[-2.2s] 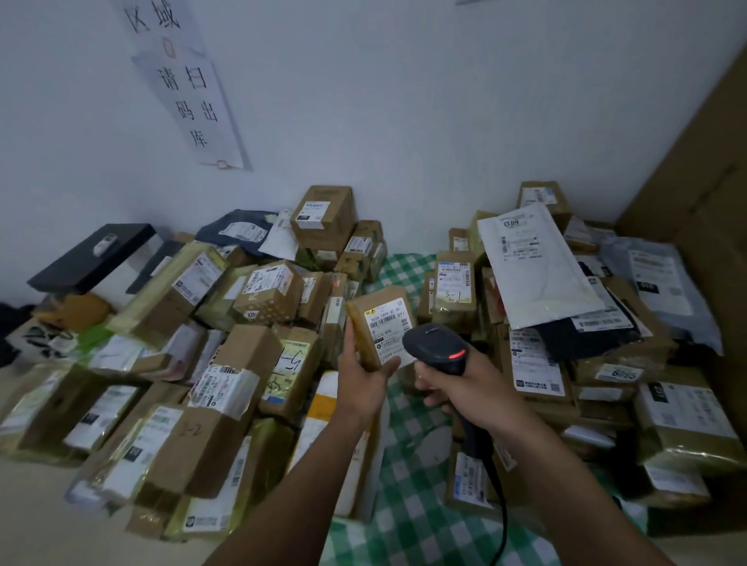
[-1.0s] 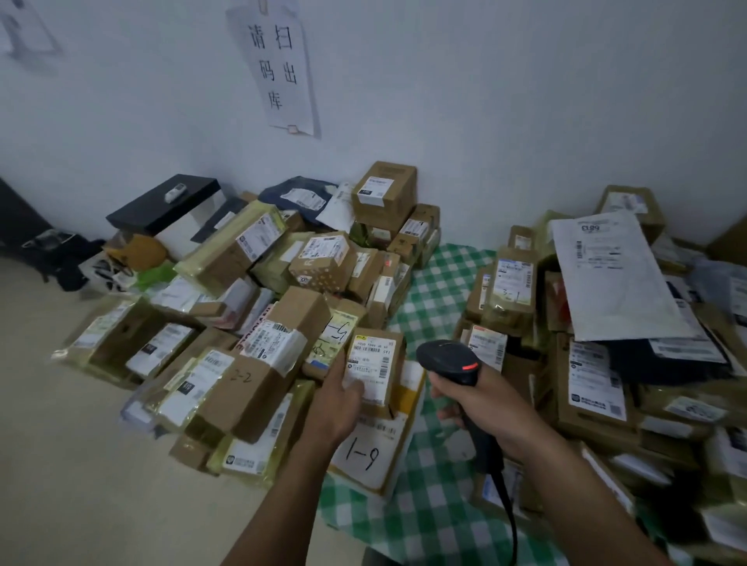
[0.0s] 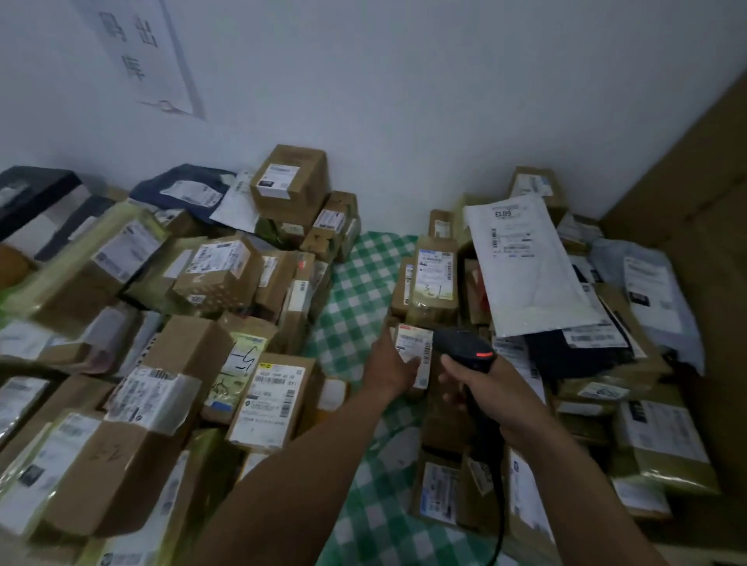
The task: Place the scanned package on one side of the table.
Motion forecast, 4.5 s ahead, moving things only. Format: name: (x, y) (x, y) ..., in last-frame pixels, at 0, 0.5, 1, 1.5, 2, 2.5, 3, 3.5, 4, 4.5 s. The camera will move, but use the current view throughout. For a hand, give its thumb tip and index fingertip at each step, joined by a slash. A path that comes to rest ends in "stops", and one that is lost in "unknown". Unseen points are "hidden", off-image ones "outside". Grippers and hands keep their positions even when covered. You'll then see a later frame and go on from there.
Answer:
black handheld barcode scanner: (467, 354) (467, 350) (466, 356) (465, 369) (462, 371) (427, 383) (317, 449) (360, 453) (438, 357) (465, 308)
small box with red-corner label: (412, 354) (415, 357) (408, 346) (402, 329) (399, 330) (349, 370) (271, 519) (274, 486) (298, 475) (298, 475)
left hand: (419, 359)/(404, 337) (408, 370)/(399, 358) (402, 368)/(383, 322) (392, 347)/(376, 296) (387, 350)/(377, 302) (332, 395)/(299, 339) (276, 558)/(198, 526) (290, 511)/(236, 481) (381, 357)/(373, 323) (414, 300)/(420, 282)
right hand: (440, 357)/(440, 352) (442, 350)/(442, 343) (438, 360)/(440, 341) (434, 372)/(433, 368) (431, 375)/(432, 366) (398, 388)/(399, 369) (284, 470)/(290, 453) (327, 465)/(333, 445) (407, 362)/(406, 350) (439, 301)/(449, 290)

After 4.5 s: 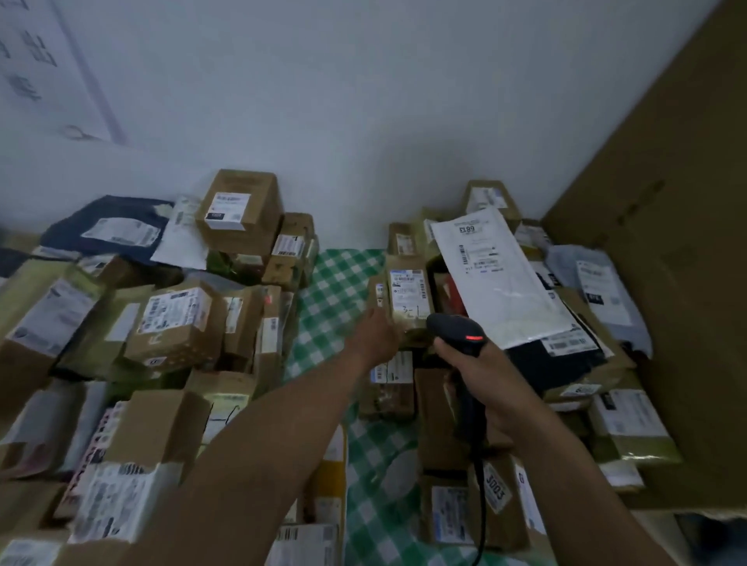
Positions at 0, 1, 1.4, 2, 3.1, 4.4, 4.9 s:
black handheld barcode scanner: (460, 338) (462, 335) (439, 324) (396, 305) (380, 318) (417, 307) (420, 306)
taped brown box marked 3-1: (409, 299) (404, 319) (374, 300) (346, 258) (334, 345) (312, 377) (312, 377)
left hand: (396, 326)/(398, 306) (398, 360)/(381, 343) (385, 341)/(371, 328) (351, 301)/(324, 286) (335, 360)/(333, 350) (380, 320)/(361, 308) (378, 319)/(370, 317)
right hand: (435, 336)/(440, 321) (433, 340)/(448, 319) (410, 350)/(424, 312) (362, 315)/(368, 299) (360, 327)/(360, 319) (398, 312)/(401, 303) (402, 312)/(405, 304)

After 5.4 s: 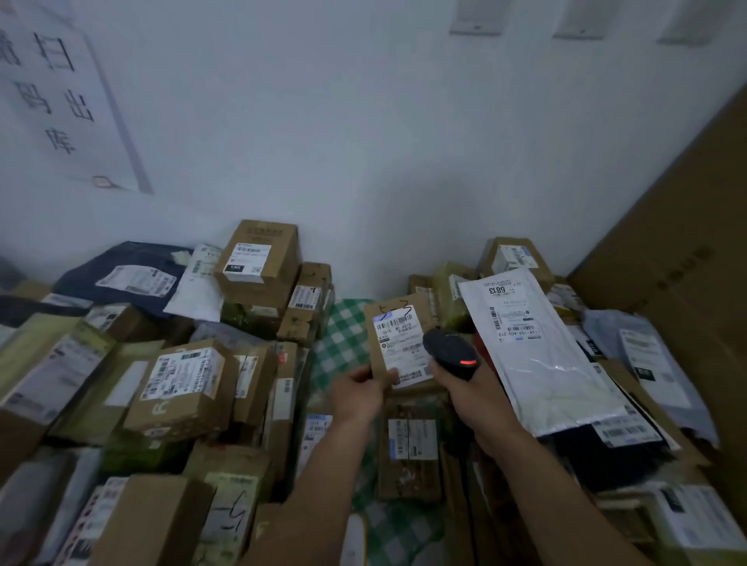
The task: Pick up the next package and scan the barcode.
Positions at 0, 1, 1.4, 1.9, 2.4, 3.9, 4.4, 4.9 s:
black handheld barcode scanner: (453, 356) (467, 401) (459, 404) (435, 407) (410, 408) (469, 421) (484, 405) (488, 397)
flat brown box marked 5-3: (402, 343) (389, 346) (383, 347) (363, 397) (334, 433) (321, 442) stops
small dark brown taped box: (410, 452) (410, 452) (410, 452) (410, 452) (410, 452) (411, 441) (434, 401) (415, 354)
left hand: (396, 373)/(390, 366) (393, 364)/(369, 338) (388, 367)/(362, 341) (360, 417)/(350, 393) (329, 455)/(314, 390) (432, 456)/(396, 420) (442, 419)/(412, 375) (396, 347)/(396, 314)
right hand: (426, 360)/(439, 343) (437, 416)/(444, 392) (431, 416)/(438, 397) (407, 417)/(408, 407) (388, 419)/(387, 410) (447, 429)/(450, 417) (460, 413)/(465, 392) (466, 413)/(470, 386)

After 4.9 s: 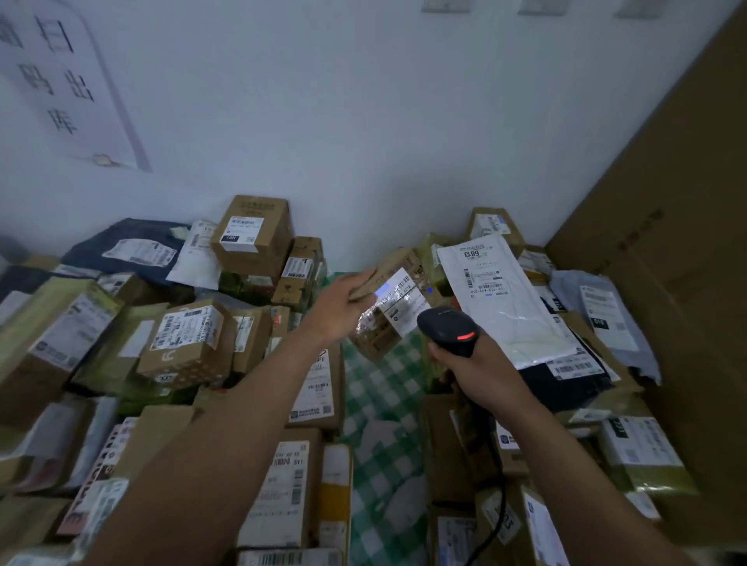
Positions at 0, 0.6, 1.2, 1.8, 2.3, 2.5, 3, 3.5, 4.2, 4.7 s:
black handheld barcode scanner: (451, 334) (412, 338) (410, 336) (414, 267) (394, 298) (397, 305) (403, 307) (413, 303) (433, 291) (432, 295)
small dark brown taped box: (391, 303) (356, 302) (354, 300) (348, 272) (350, 318) (345, 328) (340, 331) (332, 329) (321, 327) (321, 327)
narrow brown box with red-marked label: (408, 273) (408, 273) (408, 273) (408, 273) (408, 273) (408, 273) (408, 273) (408, 273) (406, 274) (376, 263)
left hand: (375, 298)/(375, 271) (340, 285)/(347, 262) (339, 288)/(347, 264) (338, 281)/(329, 253) (352, 312)/(349, 299) (346, 322)/(338, 299) (358, 345)/(344, 309) (355, 330)/(341, 319) (399, 282)/(397, 284) (362, 271)/(366, 270)
right hand: (431, 346)/(436, 327) (396, 353)/(399, 336) (396, 355)/(394, 342) (397, 274)/(397, 270) (378, 305)/(380, 297) (383, 310)/(384, 306) (390, 312)/(393, 304) (400, 307)/(401, 300) (418, 295)/(425, 283) (415, 298)/(421, 290)

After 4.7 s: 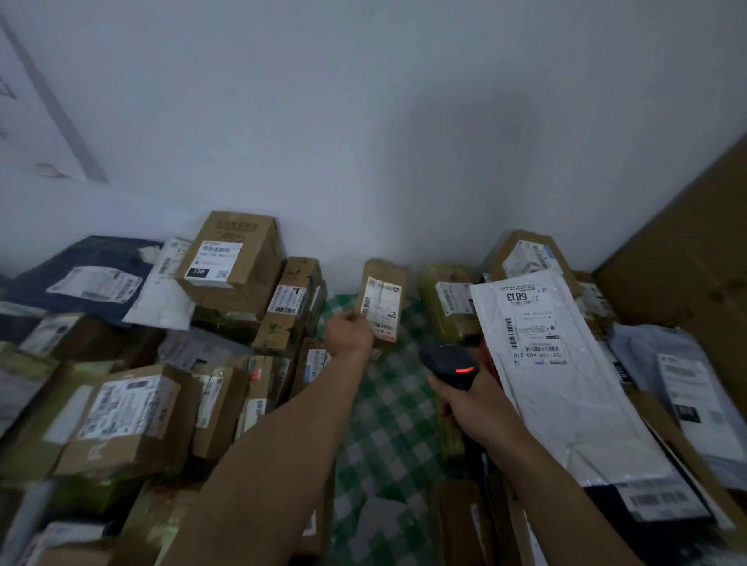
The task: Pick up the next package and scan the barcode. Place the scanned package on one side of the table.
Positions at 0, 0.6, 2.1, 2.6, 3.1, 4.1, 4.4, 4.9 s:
black handheld barcode scanner: (452, 368) (483, 439) outside (405, 529) (446, 386) (395, 337) (409, 303) (453, 313)
narrow brown box with red-marked label: (381, 305) (392, 422) (330, 454) (339, 426) (326, 324) (312, 346) (314, 342) (312, 353)
box wrapped in yellow tape: (449, 301) (449, 301) (449, 301) (449, 301) (449, 301) (449, 301) (449, 301) (398, 331)
left hand: (362, 314)/(367, 312) (358, 446)/(354, 428) (336, 425)/(328, 394) (339, 399)/(337, 387) (296, 317)/(323, 335) (340, 353)/(312, 338) (346, 362)/(294, 337) (405, 342)/(398, 333)
right hand: (429, 373)/(437, 357) (438, 446)/(463, 390) outside outside/(377, 492) (403, 391)/(413, 372) (370, 338)/(374, 334) (385, 305)/(386, 308) (425, 313)/(430, 315)

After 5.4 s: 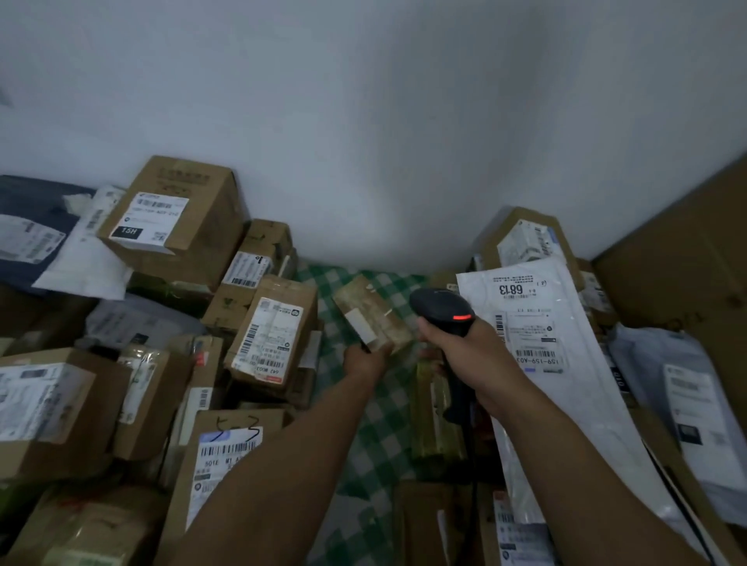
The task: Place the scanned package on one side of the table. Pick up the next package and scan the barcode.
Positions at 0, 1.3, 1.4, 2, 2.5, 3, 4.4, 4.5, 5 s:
black handheld barcode scanner: (444, 315) (508, 495) (496, 501) outside outside (460, 445) (384, 248) (380, 232) (367, 245)
box wrapped in yellow tape: (372, 316) (373, 368) (368, 368) (348, 328) (346, 321) (307, 262) (356, 225) (346, 213) (320, 222)
left hand: (392, 345)/(378, 347) outside/(262, 467) outside/(258, 466) (289, 437)/(282, 338) (295, 405)/(295, 321) (264, 328)/(255, 269) (337, 268)/(318, 209) (332, 249)/(327, 205) (335, 256)/(280, 193)
right hand: (415, 322)/(421, 312) (418, 512)/(425, 456) (408, 522)/(422, 459) outside/(404, 564) outside (391, 461)/(405, 421) (360, 244)/(371, 234) (353, 229)/(366, 218) (343, 240)/(354, 230)

